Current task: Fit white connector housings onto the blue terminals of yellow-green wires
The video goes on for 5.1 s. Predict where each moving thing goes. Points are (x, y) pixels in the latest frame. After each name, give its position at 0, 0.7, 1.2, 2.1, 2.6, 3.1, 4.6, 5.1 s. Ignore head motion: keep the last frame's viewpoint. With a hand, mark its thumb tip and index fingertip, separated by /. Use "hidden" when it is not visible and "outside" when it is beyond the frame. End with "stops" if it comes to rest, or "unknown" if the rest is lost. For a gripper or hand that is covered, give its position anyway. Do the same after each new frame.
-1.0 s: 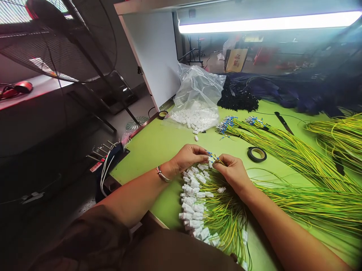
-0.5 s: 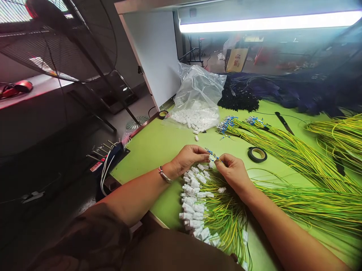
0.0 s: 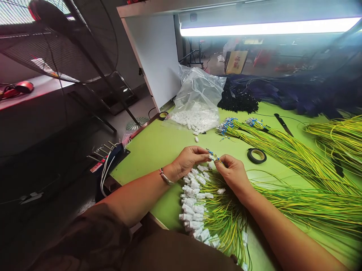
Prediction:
bunch of yellow-green wires with blue terminals: (218, 160) (219, 160) (223, 157) (217, 158) (220, 155) (221, 157) (220, 156) (225, 154)
white connector housing: (196, 139) (196, 139) (196, 139) (196, 139) (197, 137) (205, 151) (210, 167) hidden
left hand: (212, 156)/(209, 154) (212, 161)/(211, 157) (213, 160)/(211, 154) (214, 162)/(213, 158) (195, 144)/(202, 143) (207, 149)/(207, 149) (213, 169)/(210, 168) (195, 135)/(199, 131)
right hand: (215, 162)/(218, 168) (217, 163)/(221, 169) (219, 161)/(222, 167) (215, 161)/(217, 166) (217, 158)/(220, 160) (219, 164)/(221, 165) (217, 160)/(218, 164) (222, 158)/(222, 157)

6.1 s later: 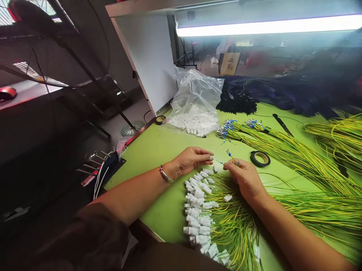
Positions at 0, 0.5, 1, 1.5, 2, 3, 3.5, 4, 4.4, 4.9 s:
bunch of yellow-green wires with blue terminals: (233, 160) (230, 163) (227, 165) (241, 154) (228, 163) (237, 159) (233, 159) (238, 158) (230, 161) (226, 164)
white connector housing: (212, 158) (216, 164) (218, 166) (212, 174) hidden hidden hidden hidden hidden hidden
white connector housing: hidden hidden hidden hidden (200, 134) (221, 161) (221, 161) (222, 162) (223, 164) (223, 166)
left hand: (213, 157)/(213, 156) (217, 167)/(215, 161) (220, 169)/(216, 164) (210, 169)/(214, 169) (198, 134)/(201, 134) (223, 158)/(222, 155) (225, 161)/(220, 159) (225, 162)/(220, 160) (226, 164)/(221, 161) (227, 166)/(222, 165)
right hand: (224, 163)/(225, 170) (221, 167)/(224, 174) (218, 168)/(225, 177) (234, 157)/(227, 157) (227, 166)/(228, 166) (230, 168)/(232, 171) (228, 169)/(229, 171) (230, 168)/(231, 170) (227, 168)/(227, 171) (222, 169)/(227, 173)

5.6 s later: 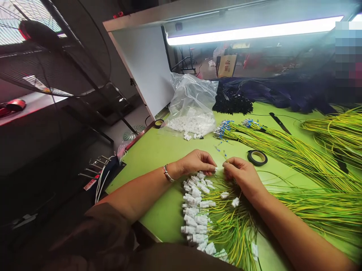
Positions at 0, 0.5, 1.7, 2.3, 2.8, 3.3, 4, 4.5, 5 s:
bunch of yellow-green wires with blue terminals: (226, 157) (225, 155) (228, 162) (227, 163) (225, 165) (220, 161) (224, 159) stops
white connector housing: hidden (190, 136) (210, 156) (213, 160) (214, 163) (212, 164) hidden hidden hidden
white connector housing: hidden hidden hidden hidden hidden hidden (190, 137) (206, 154) (210, 155)
left hand: (219, 171)/(217, 169) (192, 138)/(193, 137) (211, 157)/(210, 154) (215, 160)/(212, 157) (216, 163)/(212, 160) (214, 167)/(212, 163) (189, 138)/(191, 137) (210, 153)/(210, 150) (211, 155)/(211, 153)
right hand: (222, 164)/(225, 169) (225, 159)/(227, 158) (220, 162)/(224, 170) (218, 163)/(220, 169) (217, 165)/(219, 172) (217, 164)/(219, 169) stops

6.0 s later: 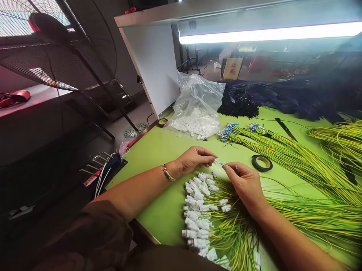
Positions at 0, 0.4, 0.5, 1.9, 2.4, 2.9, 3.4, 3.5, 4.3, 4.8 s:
white connector housing: hidden hidden hidden hidden (190, 134) (215, 161) (216, 163) (216, 164) (220, 168) (212, 164)
left hand: (217, 160)/(217, 158) (218, 160)/(215, 160) (218, 160)/(215, 161) (192, 139)/(194, 135) (191, 135)/(193, 134) (217, 160)/(216, 158) (218, 165)/(218, 158) (219, 166)/(218, 159) (222, 170)/(220, 166) (214, 164)/(215, 162)
right hand: (225, 166)/(223, 170) (224, 167)/(223, 172) (223, 168)/(222, 173) (224, 165)/(223, 162) (224, 167)/(224, 171) (225, 169)/(225, 172) (226, 171)/(225, 173) (226, 170)/(225, 173) (224, 171)/(224, 175) (265, 154)/(257, 153)

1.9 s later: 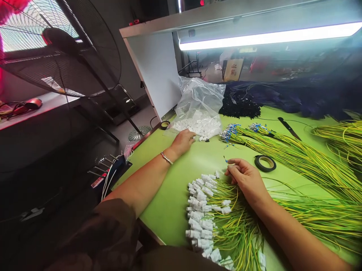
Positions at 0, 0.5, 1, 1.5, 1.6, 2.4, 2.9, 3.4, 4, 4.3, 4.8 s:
yellow-green wire bundle with white connectors: (249, 217) (249, 217) (249, 217) (249, 217) (249, 217) (249, 217) (249, 217) (305, 224) (361, 260) outside (361, 252)
bunch of yellow-green wires with blue terminals: (228, 163) (225, 167) (226, 167) (226, 169) (226, 169) (224, 170) hidden hidden hidden hidden hidden
white connector housing: hidden (192, 135) (217, 161) (218, 163) (218, 164) (222, 168) (214, 165) hidden hidden hidden hidden
left hand: (194, 140)/(196, 137) (193, 137)/(194, 135) (218, 161)/(218, 158) (220, 165)/(219, 159) (220, 166)/(220, 160) (224, 171)/(221, 166) (215, 164)/(217, 163) (269, 202)/(242, 187) (270, 243)/(256, 221) (270, 212)/(271, 203) (233, 245)/(264, 236)
right hand: (226, 165)/(225, 163) (226, 168)/(226, 171) (227, 169)/(227, 173) (228, 171)/(227, 174) (228, 171)/(227, 174) (226, 172)/(226, 175) (265, 153)/(257, 152) (333, 267)/(306, 248) outside/(250, 258) outside/(298, 264) (321, 177)/(320, 184)

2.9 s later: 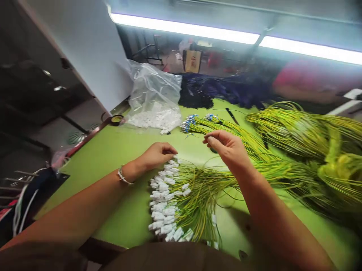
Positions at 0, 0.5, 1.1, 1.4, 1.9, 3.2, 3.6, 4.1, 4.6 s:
yellow-green wire bundle with white connectors: (222, 181) (238, 189) (266, 205) (268, 199) (251, 199) (230, 196) (215, 170) (207, 169) hidden
black tape roll: (217, 147) (217, 147) (217, 147) (217, 147) (217, 147) (217, 147) (216, 146) (195, 169) (188, 173)
left hand: (177, 156)/(179, 154) (218, 177)/(200, 171) (218, 208)/(210, 195) (215, 185)/(216, 178) (188, 221)/(209, 205) (196, 192)/(206, 186) (185, 173)/(184, 171) (180, 169)/(184, 168) unknown
right hand: (211, 139)/(207, 139) (248, 208)/(238, 202) (215, 267)/(203, 225) (245, 222)/(233, 215) (241, 151)/(241, 156) (245, 175)/(223, 171) (211, 157)/(213, 146) (194, 181)/(194, 178) (191, 185)/(188, 182)

